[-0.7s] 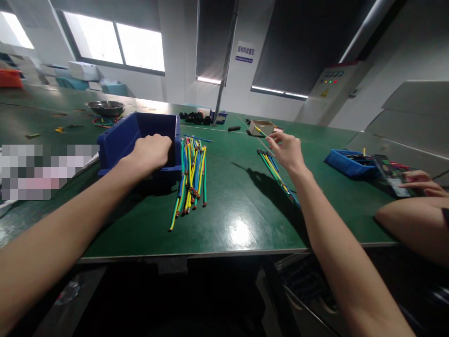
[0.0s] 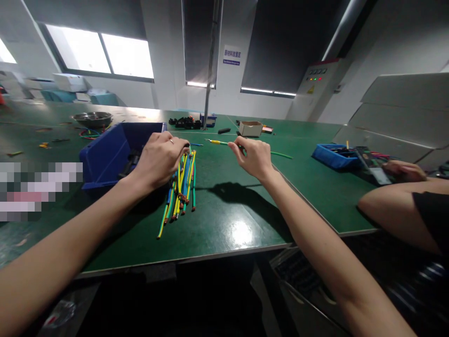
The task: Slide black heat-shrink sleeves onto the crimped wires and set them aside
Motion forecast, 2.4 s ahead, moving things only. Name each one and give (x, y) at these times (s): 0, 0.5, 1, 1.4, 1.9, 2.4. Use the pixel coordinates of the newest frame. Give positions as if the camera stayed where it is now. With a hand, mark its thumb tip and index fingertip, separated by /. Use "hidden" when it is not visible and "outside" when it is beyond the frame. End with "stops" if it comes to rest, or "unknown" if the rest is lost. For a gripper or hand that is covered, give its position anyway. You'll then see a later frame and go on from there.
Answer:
green wire with yellow crimped tip: (250, 149) (245, 153) (244, 154) (244, 154) (238, 158) (233, 161)
black heat-shrink sleeve: (187, 146) (191, 150) (194, 155) (193, 155) (194, 157) (197, 161)
left hand: (187, 149)/(187, 145) (193, 155)/(194, 149) (195, 158)/(197, 151) (195, 158)/(197, 152) (196, 160)/(195, 157) (198, 165)/(201, 160)
right hand: (229, 143)/(235, 149) (222, 150)/(230, 155) (219, 153)/(228, 159) (221, 152)/(230, 160) (215, 157)/(224, 164) (211, 158)/(219, 165)

